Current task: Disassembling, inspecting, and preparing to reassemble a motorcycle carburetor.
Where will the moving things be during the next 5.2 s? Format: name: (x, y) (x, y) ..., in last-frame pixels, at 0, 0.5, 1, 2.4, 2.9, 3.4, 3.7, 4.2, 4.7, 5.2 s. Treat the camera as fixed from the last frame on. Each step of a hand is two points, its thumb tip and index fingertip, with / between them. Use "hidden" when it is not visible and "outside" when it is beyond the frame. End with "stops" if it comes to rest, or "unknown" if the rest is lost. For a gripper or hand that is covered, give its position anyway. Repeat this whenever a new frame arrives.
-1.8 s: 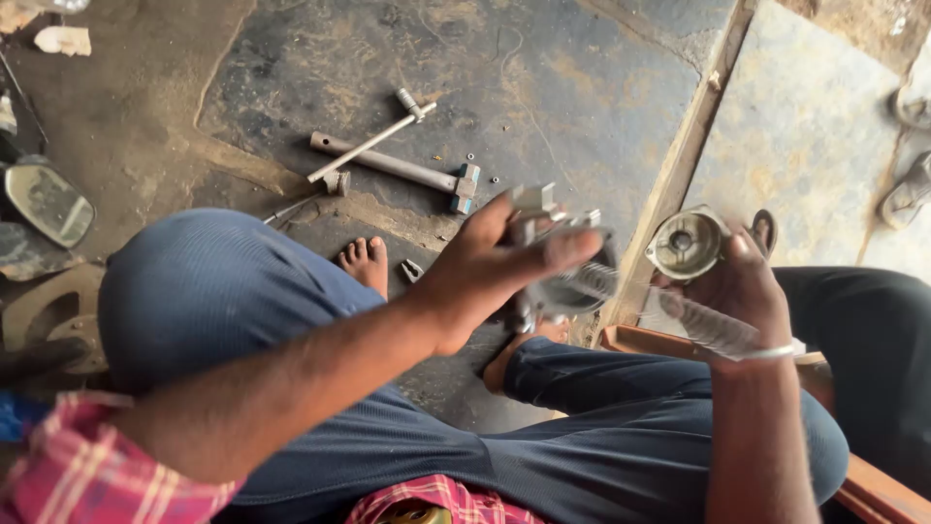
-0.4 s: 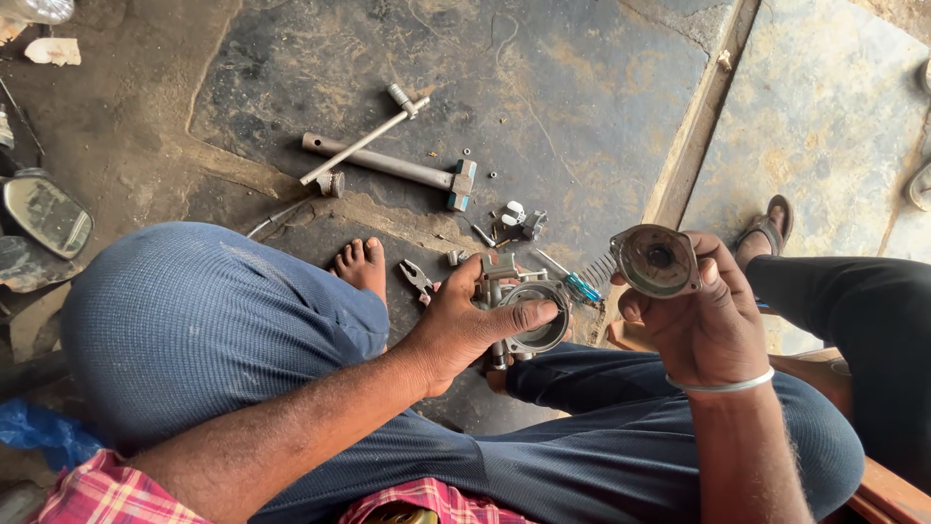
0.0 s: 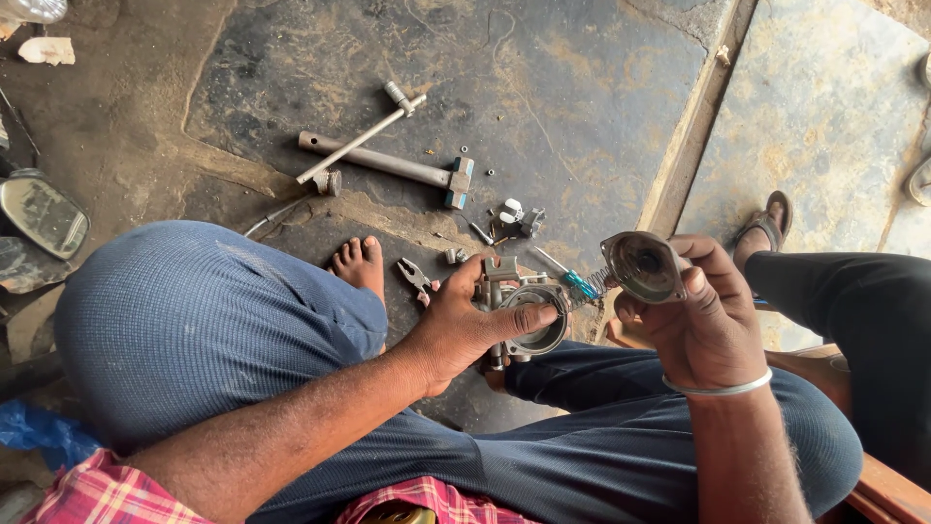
metal carburetor body: (521, 311) (520, 314) (520, 311) (511, 288) (514, 291) (517, 294) (520, 294) (518, 297) (512, 291) (526, 277)
round carburetor top cap: (644, 266) (643, 266) (619, 272) (574, 282) (586, 283) (566, 295) (558, 296) (550, 291) (547, 285) (559, 265)
long coil spring: (599, 279) (597, 281) (581, 295) (543, 304) (550, 309) hidden hidden hidden hidden hidden
left hand: (545, 316)/(524, 277) (545, 319)/(523, 281) (545, 316)/(523, 281) (540, 300)/(503, 262) (535, 290)/(503, 263) (543, 300)/(519, 262) (532, 288)/(522, 260) (512, 263)/(523, 260) (513, 260)/(519, 259) (514, 256)/(517, 258)
right hand: (698, 276)/(669, 256) (698, 261)/(665, 254) (667, 273)/(639, 262) (598, 321)/(585, 274) (580, 323)/(595, 278) (571, 317)/(577, 282) (559, 313)/(573, 282) (554, 316)/(563, 279) (548, 332)/(557, 275) (568, 299)/(575, 256)

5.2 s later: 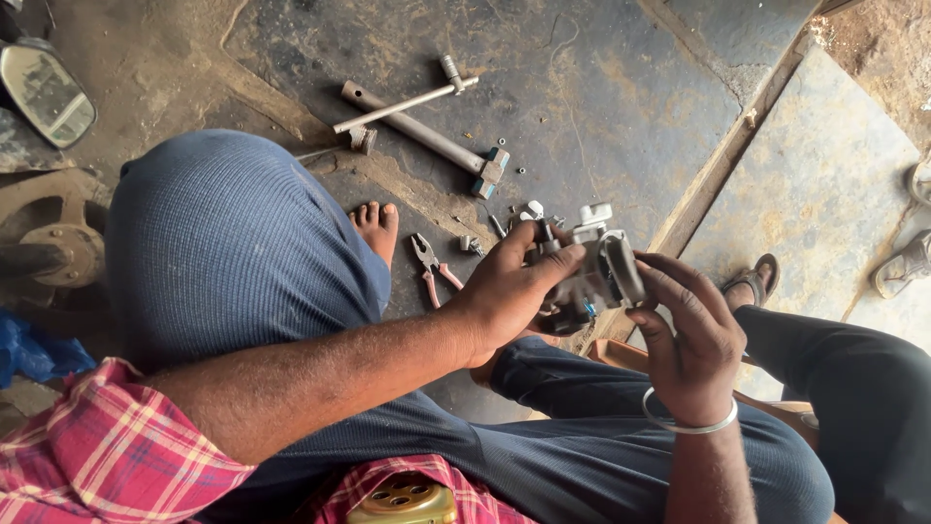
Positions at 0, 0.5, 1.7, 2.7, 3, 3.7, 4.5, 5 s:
metal carburetor body: (579, 274) (583, 268) (599, 263) (590, 261) (587, 259) (570, 267) (521, 161) (533, 149)
round carburetor top cap: (623, 269) (645, 266) (678, 261) (633, 263) (632, 261) (617, 282) (561, 219) (597, 179)
long coil spring: hidden (620, 259) (656, 264) hidden hidden hidden hidden hidden
left hand: (575, 250)/(570, 253) (574, 248)/(570, 247) (598, 254)/(594, 248) (584, 249)/(579, 239) (584, 248)/(576, 242) (602, 286)/(561, 257) (569, 246)/(567, 178) (601, 192)/(582, 159)
right hand: (624, 304)/(641, 264) (633, 299)/(662, 264) (666, 296)/(679, 262) (612, 300)/(644, 262) (611, 301)/(645, 264) (605, 318)/(626, 283) (567, 248)/(580, 231) (485, 304)/(487, 294)

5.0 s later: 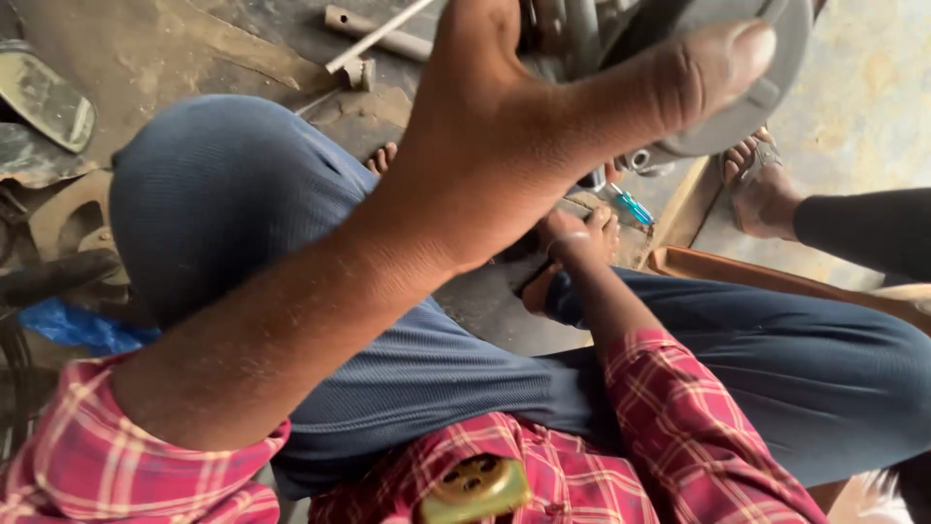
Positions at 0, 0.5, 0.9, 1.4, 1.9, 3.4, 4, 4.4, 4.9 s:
metal carburetor body: (618, 51) (652, 43) (618, 67) (582, 190) (585, 202) (587, 189) stops
round carburetor top cap: (720, 73) (743, 102) (677, 117) (607, 239) (606, 233) (593, 234) stops
small cap screw: hidden hidden hidden hidden (658, 225) (624, 206) stops
left hand: (744, 91)/(684, 50) (674, 174)/(664, 27) (726, 131)/(610, 37) (614, 275)/(581, 154) (623, 258)/(580, 169) (626, 247)/(581, 152) stops
right hand: (541, 243)/(541, 231) (531, 216)/(532, 209) (551, 170)/(553, 165) (698, 68)/(705, 68) (696, 225)/(681, 212) (630, 220)/(632, 207) (632, 221)/(630, 205) (630, 213)/(635, 206) (624, 217)/(633, 206)

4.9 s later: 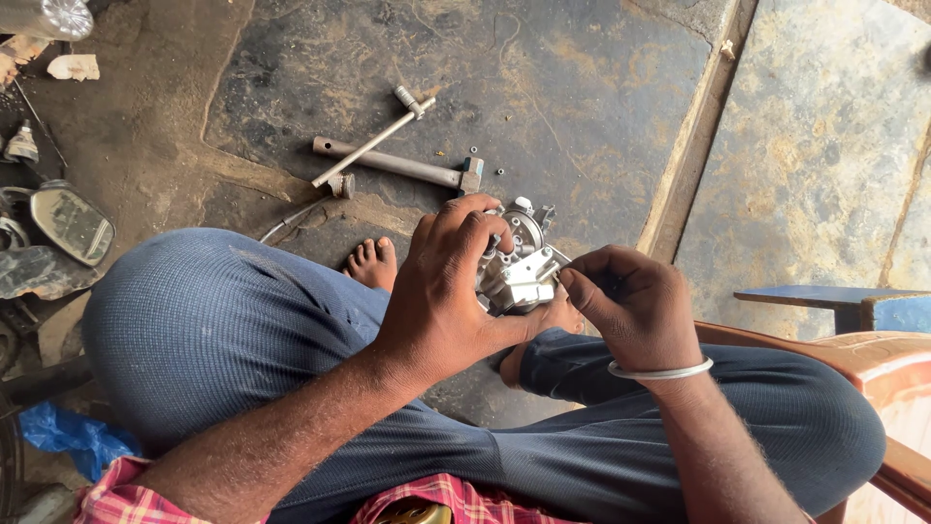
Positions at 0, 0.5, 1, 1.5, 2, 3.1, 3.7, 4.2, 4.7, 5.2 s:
metal carburetor body: (514, 266) (515, 267) (516, 266) (517, 266) (504, 263) (498, 262) (491, 254) stops
round carburetor top cap: (522, 304) (524, 305) (524, 305) (526, 304) (529, 285) (530, 276) (522, 266) (529, 264) stops
small cap screw: (559, 272) (558, 275) (556, 277) (558, 273) hidden (540, 243) (531, 231) (537, 233) (537, 226) (537, 224)
small cap screw: hidden hidden hidden hidden hidden (514, 314) (507, 299) (513, 299) stops
left hand: (556, 311)/(503, 240) (553, 310)/(505, 238) (541, 315)/(504, 242) (540, 316)/(504, 241) (536, 302)/(491, 233) (536, 279)/(496, 246) (527, 267)/(487, 235) (532, 266)/(501, 233) stops
right hand: (561, 286)/(572, 275) (565, 288)/(567, 277) (559, 287)/(566, 278) (563, 280)/(569, 275) (621, 253)/(604, 256) (515, 332)/(518, 314) (516, 327)/(510, 298) (520, 316)/(518, 298) (524, 312)/(520, 291) (526, 307)/(533, 292)

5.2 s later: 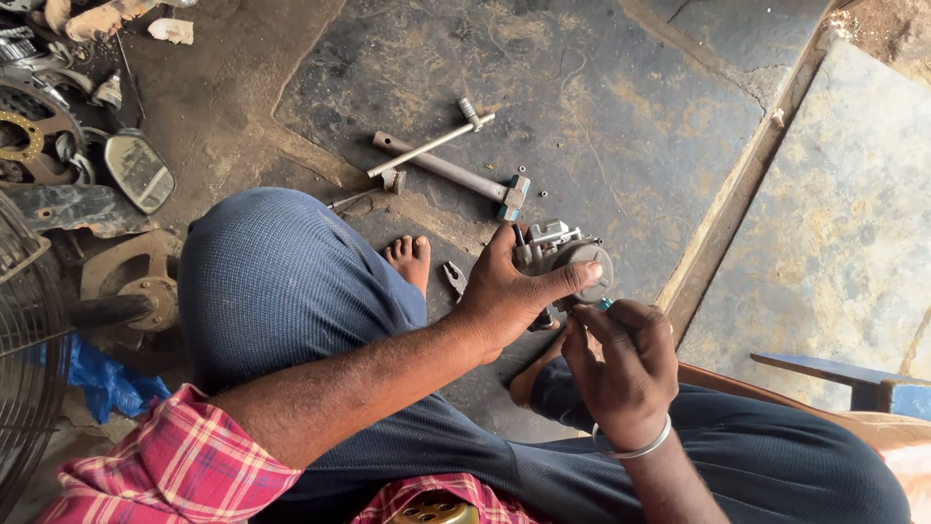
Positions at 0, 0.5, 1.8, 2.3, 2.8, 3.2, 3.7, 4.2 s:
metal carburetor body: (550, 256) (550, 257) (549, 256) (548, 249) (537, 214) (546, 220) (584, 339) (587, 347)
round carburetor top cap: (583, 272) (582, 273) (580, 274) (584, 263) (576, 230) (584, 235) (600, 380) (592, 388)
blue-handled screwdriver: (605, 303) (605, 303) (605, 303) (605, 303) (591, 315) (586, 320) (604, 235) (578, 287)
small cap screw: (598, 240) (596, 242) (595, 243) (598, 229) (589, 193) (597, 196) hidden hidden
left hand: (592, 273)/(559, 244) (590, 275)/(550, 243) (591, 278)/(544, 238) (592, 263)/(561, 234) (585, 235)/(557, 207) (585, 237)/(553, 207) (605, 394)/(553, 231) (602, 405)/(556, 269)
right hand: (574, 318)/(587, 304) (565, 319)/(575, 304) (572, 325)/(578, 314) (690, 219)/(695, 218) (582, 305)/(589, 295) (578, 281)/(589, 276) (633, 213)/(634, 198) (611, 286)/(613, 280)

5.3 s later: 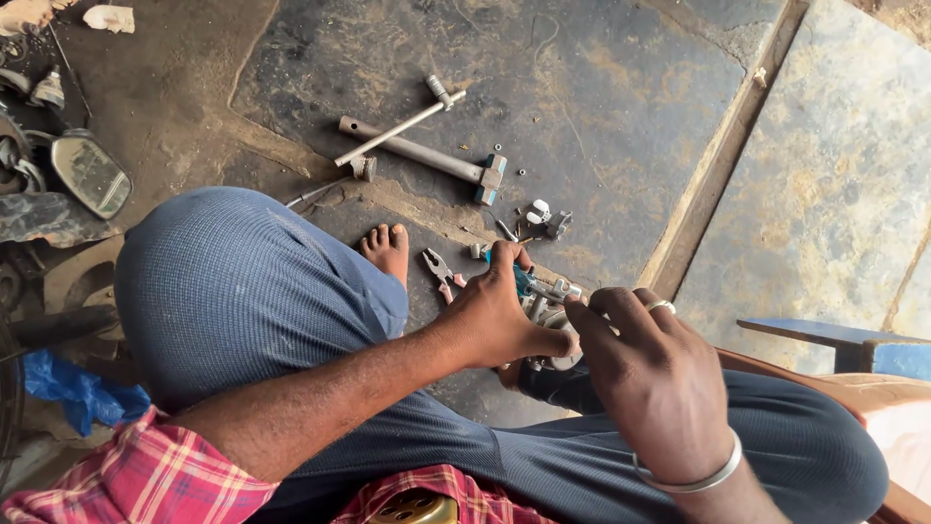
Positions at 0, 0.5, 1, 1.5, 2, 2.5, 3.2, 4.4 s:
metal carburetor body: (550, 313) (553, 313) (564, 308) (556, 304) (542, 276) (537, 302) (544, 319) (548, 332)
round carburetor top cap: (559, 345) (562, 339) (574, 338) (567, 338) (566, 301) (560, 326) (563, 343) (570, 358)
blue-handled screwdriver: (532, 282) (551, 297) (527, 294) (504, 287) (649, 326) (859, 383) (762, 374) (762, 364)
small cap screw: hidden hidden hidden hidden hidden (591, 302) (589, 320) (594, 335)
left hand: (569, 349)/(518, 260) (575, 349)/(519, 254) (574, 343)/(518, 254) (570, 340)/(512, 256) (572, 319)/(508, 213) (564, 330)/(549, 273) (575, 344)/(542, 292) (578, 356)/(570, 312)
right hand: (591, 349)/(567, 304) (599, 341)/(611, 317) (574, 380)/(582, 340) (562, 337)/(550, 319) (906, 331)/(885, 348) (716, 326)/(724, 305) (658, 348)/(682, 320) (651, 359)/(658, 344)

